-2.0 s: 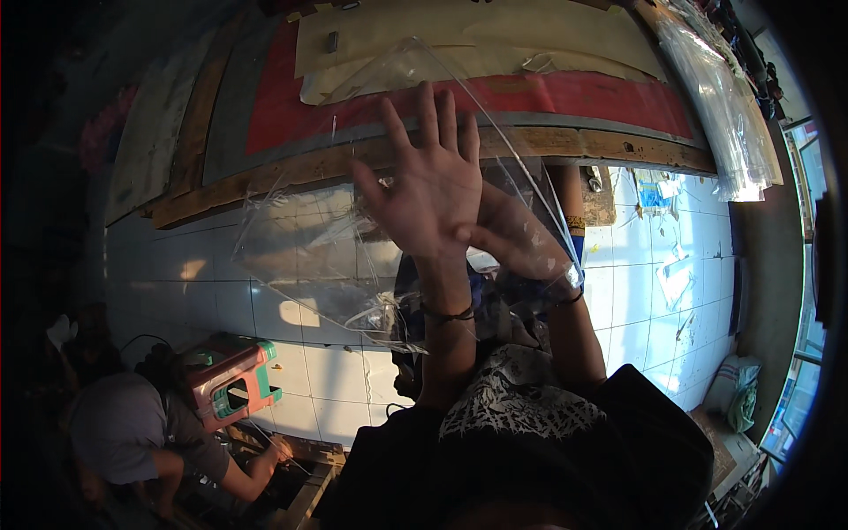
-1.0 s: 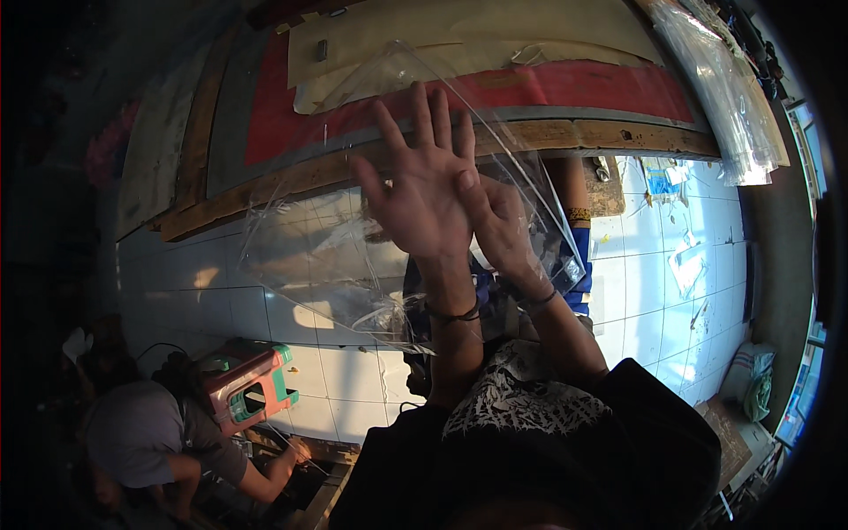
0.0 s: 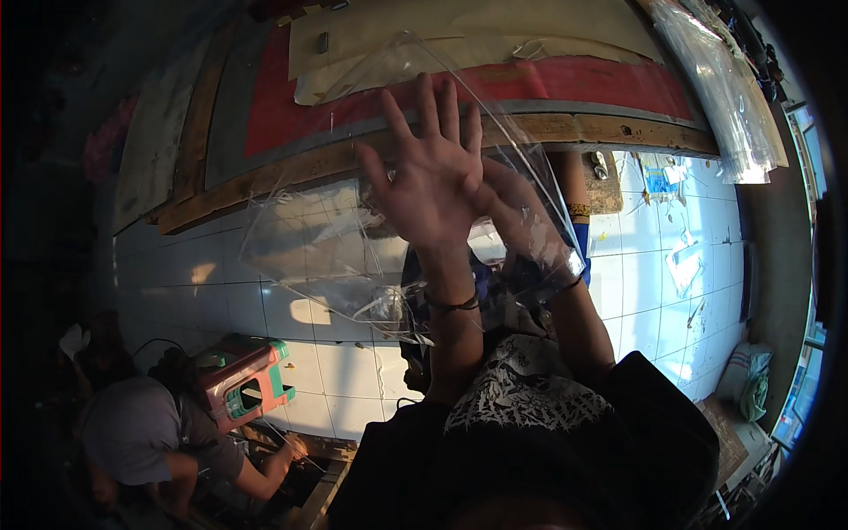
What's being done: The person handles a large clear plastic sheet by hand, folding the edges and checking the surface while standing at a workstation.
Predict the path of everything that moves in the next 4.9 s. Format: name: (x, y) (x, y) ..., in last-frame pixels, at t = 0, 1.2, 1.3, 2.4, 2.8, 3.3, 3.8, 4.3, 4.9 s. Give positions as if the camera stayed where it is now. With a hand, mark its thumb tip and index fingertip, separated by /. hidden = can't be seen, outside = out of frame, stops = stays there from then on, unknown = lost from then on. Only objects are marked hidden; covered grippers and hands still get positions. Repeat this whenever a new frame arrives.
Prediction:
clear plastic bag: (408, 199) (415, 258) (420, 254) (455, 221) (434, 226) (456, 128) (491, 145) (476, 135) (510, 193)
right hand: (460, 192)/(449, 172) (602, 301)/(510, 179) (585, 314)/(496, 183) (591, 241)/(603, 105) (667, 234)/(673, 68) (663, 129)/(647, 90) (580, 299)/(564, 288) (550, 103)/(574, 50) (585, 121)/(592, 64)

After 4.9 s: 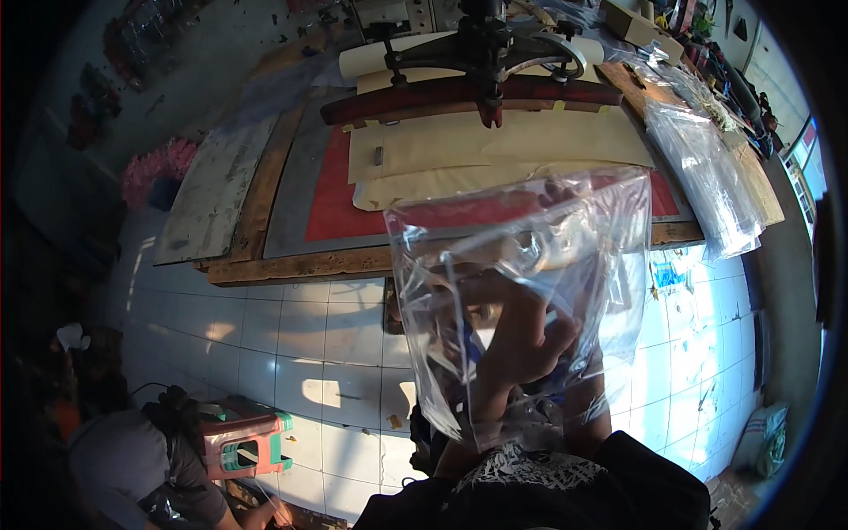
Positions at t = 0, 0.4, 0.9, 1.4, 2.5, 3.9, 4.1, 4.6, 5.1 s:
clear plastic bag: (519, 294) (535, 295) (534, 300) (533, 288) (543, 265) (543, 288) (545, 315) (488, 364) (490, 355)
left hand: (516, 307)/(466, 221) (424, 302)/(384, 224) (465, 279)/(418, 213) (434, 225)/(422, 183) (506, 443)/(523, 420) (457, 354)/(436, 294) (478, 390)/(447, 325) (436, 335)/(478, 301) (463, 285)/(473, 276)
right hand: (579, 237)/(587, 190) (616, 243)/(612, 213) (632, 244)/(633, 190) (626, 212)/(627, 185) (649, 187)/(657, 149) (656, 248)/(647, 211) (530, 238)/(526, 203) (539, 393)/(533, 379) (546, 406)/(529, 394)

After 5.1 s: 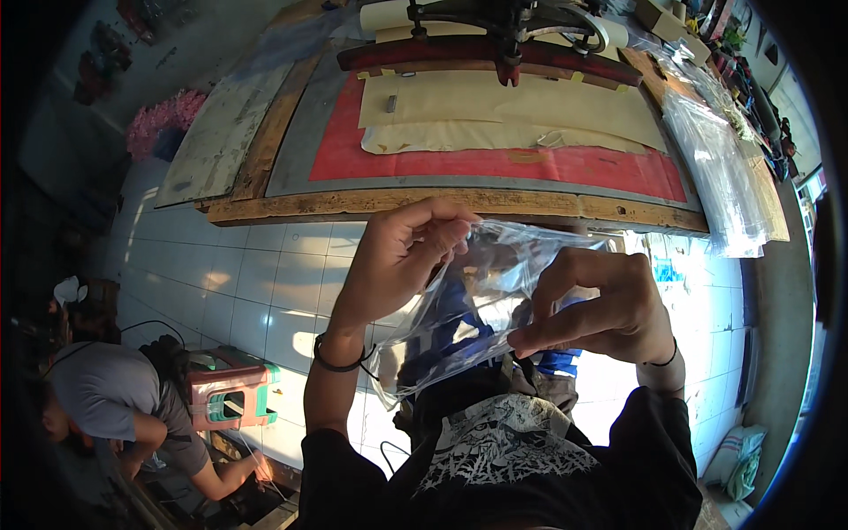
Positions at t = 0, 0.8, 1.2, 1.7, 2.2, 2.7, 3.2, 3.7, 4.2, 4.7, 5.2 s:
clear plastic bag: (484, 302) (481, 310) (478, 322) (498, 337) (501, 333) (534, 280) (528, 241) (532, 227) (512, 255) (509, 264) (509, 263)
left hand: (462, 229)/(473, 223) (473, 226)/(471, 232) (477, 255)/(469, 254) (517, 280)/(509, 268) (520, 291)/(514, 278) (384, 272)/(387, 263) (378, 267)/(356, 202) (413, 240)/(402, 234) (406, 236)/(398, 234) (400, 254)/(384, 244) (433, 281)/(401, 214)
right hand: (538, 362)/(522, 346) (558, 352)/(552, 333) (565, 383)/(559, 368) (535, 295)/(531, 262) (538, 299)/(537, 279) (657, 190)/(644, 182) (671, 153)/(659, 154) (672, 151)/(653, 142) (610, 265)/(628, 255) (618, 267)/(636, 255) (615, 268)/(627, 251)

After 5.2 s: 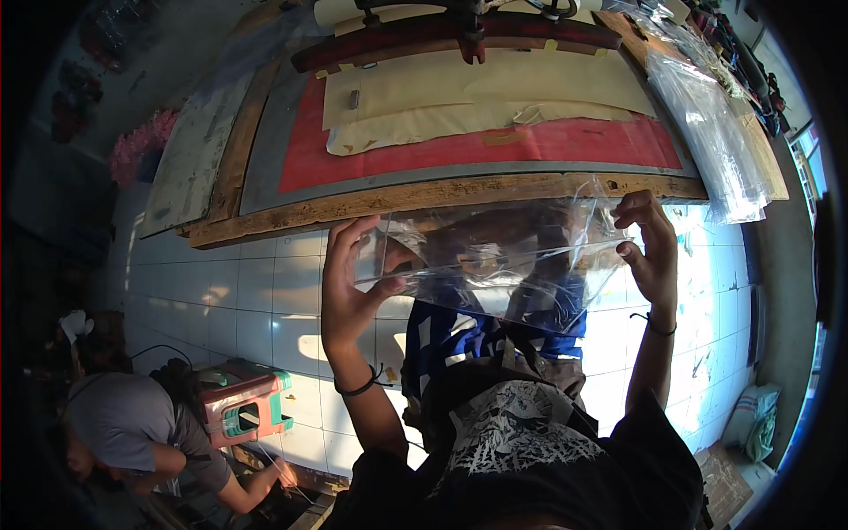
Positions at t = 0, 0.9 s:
left hand: (415, 284)/(373, 216) (411, 308)/(390, 254)
right hand: (610, 250)/(622, 228) (613, 281)/(600, 231)

